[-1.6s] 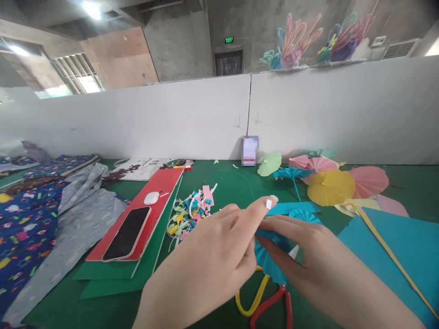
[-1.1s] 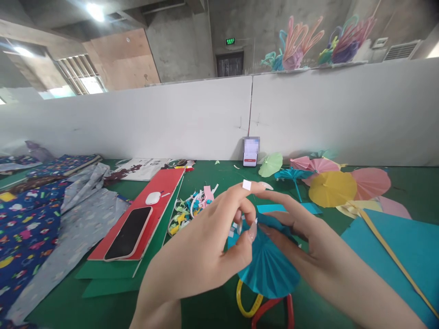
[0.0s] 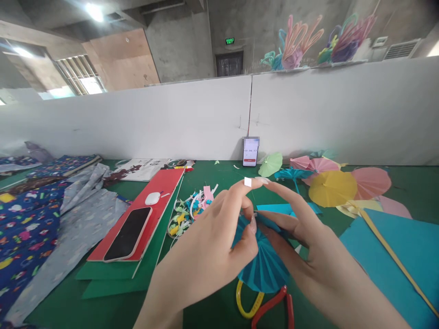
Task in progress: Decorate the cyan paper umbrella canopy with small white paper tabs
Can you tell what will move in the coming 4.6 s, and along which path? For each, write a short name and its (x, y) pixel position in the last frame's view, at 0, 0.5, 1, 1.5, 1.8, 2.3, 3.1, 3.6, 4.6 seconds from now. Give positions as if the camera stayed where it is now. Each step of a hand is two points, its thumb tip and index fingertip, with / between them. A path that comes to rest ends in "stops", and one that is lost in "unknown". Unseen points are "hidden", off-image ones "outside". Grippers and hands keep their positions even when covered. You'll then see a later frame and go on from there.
cyan pleated paper canopy: (263, 256) (264, 250) (269, 253) (270, 257) (271, 260) (269, 256) (275, 270) (274, 277) (273, 270)
small white paper tab: (248, 182) (250, 184) (252, 189) (253, 189) (252, 188) (257, 190) (241, 176) (260, 182) hidden
left hand: (245, 222)/(257, 211) (245, 225)/(256, 187) (245, 231)/(262, 192) (245, 231)/(262, 194) (245, 231)/(261, 193) (246, 229)/(264, 189) (268, 229)/(260, 178) (259, 211)/(276, 181) (264, 210)/(251, 244)
right hand: (268, 225)/(258, 183) (270, 230)/(264, 180) (270, 226)/(267, 176) (271, 230)/(267, 178) (272, 233)/(268, 180) (273, 230)/(270, 176) (281, 231)/(282, 172) (274, 225)/(280, 169) (275, 228)/(275, 173)

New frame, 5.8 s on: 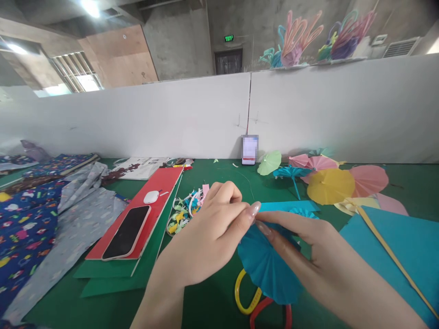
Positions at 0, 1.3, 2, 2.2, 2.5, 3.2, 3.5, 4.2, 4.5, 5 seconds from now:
cyan pleated paper canopy: (269, 260) (280, 260) (282, 240) (284, 245) (285, 242) (287, 246) (287, 242) stops
small white paper tab: hidden (244, 245) (277, 202) (274, 202) (267, 197) hidden hidden hidden hidden hidden
left hand: (254, 205)/(238, 229) (254, 204)/(245, 225) (265, 202)/(276, 215) (260, 201)/(273, 216) (253, 196)/(268, 213) (260, 205)/(275, 215) (261, 205)/(274, 214) (260, 206)/(272, 212) (261, 207)/(269, 209) (267, 204)/(267, 211)
right hand: (264, 231)/(242, 216) (270, 218)/(246, 205) (288, 194)/(278, 172) (289, 196)/(277, 173) (292, 197)/(280, 170) (289, 201)/(277, 169) (288, 201)/(279, 167) (283, 200)/(277, 166) (282, 202)/(277, 167) (279, 203)/(276, 165)

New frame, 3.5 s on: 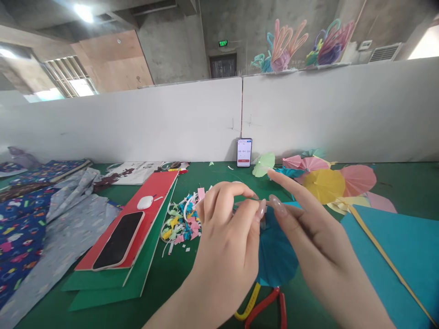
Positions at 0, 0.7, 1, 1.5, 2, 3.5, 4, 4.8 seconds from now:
cyan pleated paper canopy: (273, 247) (272, 244) (273, 245) (272, 247) (269, 244) (262, 253) (268, 269) (258, 278)
left hand: (249, 210)/(262, 218) (249, 211)/(260, 216) (250, 211)/(258, 213) (256, 208)/(256, 215) (260, 201)/(253, 216) (244, 218)/(232, 231) (247, 226)/(243, 241) (257, 259)/(251, 255)
right hand: (275, 205)/(265, 171) (270, 205)/(264, 170) (269, 206)/(263, 171) (266, 207)/(263, 169) (274, 210)/(271, 168) (257, 206)/(251, 221) (262, 221)/(257, 242) (257, 250)/(258, 265)

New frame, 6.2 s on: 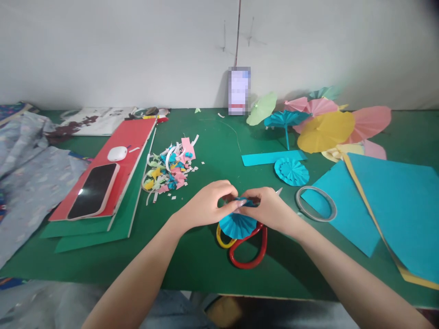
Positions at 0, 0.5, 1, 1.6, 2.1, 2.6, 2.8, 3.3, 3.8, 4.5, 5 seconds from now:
cyan pleated paper canopy: (238, 220) (239, 218) (240, 213) (237, 220) (236, 229) (241, 218) (244, 215) (244, 225) (241, 226) (238, 209) (234, 202)
left hand: (241, 202)/(235, 205) (240, 201)/(234, 202) (234, 200)/(229, 205) (236, 206)/(228, 209) (240, 213)/(229, 216) (235, 192)/(226, 208) (234, 206)/(224, 211) (235, 221)/(228, 221) (235, 214)/(228, 216) (232, 201)/(223, 210) (231, 190)/(228, 196)
right hand: (237, 208)/(243, 213) (239, 202)/(247, 211) (241, 197)/(248, 210) (240, 210)/(236, 218) (233, 223)/(238, 223) (236, 210)/(235, 213) (239, 207)/(238, 211) (239, 212)/(236, 216) (238, 221)/(234, 223) (252, 176)/(236, 192) (238, 199)/(233, 196)

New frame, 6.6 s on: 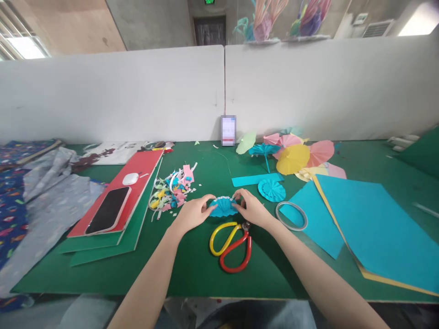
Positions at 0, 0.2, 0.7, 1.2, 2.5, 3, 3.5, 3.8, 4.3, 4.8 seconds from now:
red and yellow scissors: (238, 234) (238, 234) (242, 234) (241, 232) (203, 146) (201, 153) (202, 157) (189, 154) (195, 160) (184, 158)
white tape roll: (292, 216) (292, 216) (290, 217) (295, 219) (232, 155) (223, 178) (221, 189) (228, 172) (231, 167) (239, 160)
left hand: (215, 207)/(214, 202) (209, 203)/(207, 196) (227, 258)/(223, 247) (238, 262)/(233, 246) (214, 151)/(208, 145) (214, 148)/(217, 150) (215, 152)/(208, 143) (202, 149)/(194, 141) (207, 156)/(213, 150) (195, 163)/(211, 153)
right hand: (232, 203)/(230, 196) (234, 199)/(232, 192) (289, 222)/(290, 212) (289, 230)/(291, 219) (236, 149)/(224, 153) (200, 176)/(207, 176) (200, 181)/(202, 192) (211, 170)/(206, 164) (221, 166)/(218, 175) (231, 157)/(230, 168)

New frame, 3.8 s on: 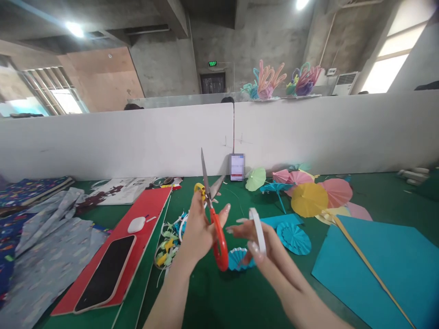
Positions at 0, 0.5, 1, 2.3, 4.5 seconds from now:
red and yellow scissors: (210, 205) (219, 215) (211, 220) (251, 248) hidden
white tape roll: (257, 232) (259, 222) (267, 213) (282, 225) hidden
left hand: (229, 207)/(219, 196) (242, 223)/(243, 210) (235, 242)/(250, 225) (251, 268)/(237, 220) unknown
right hand: (251, 247)/(239, 230) (258, 236)/(252, 243) (265, 221)/(262, 231) (304, 264)/(286, 231) unknown

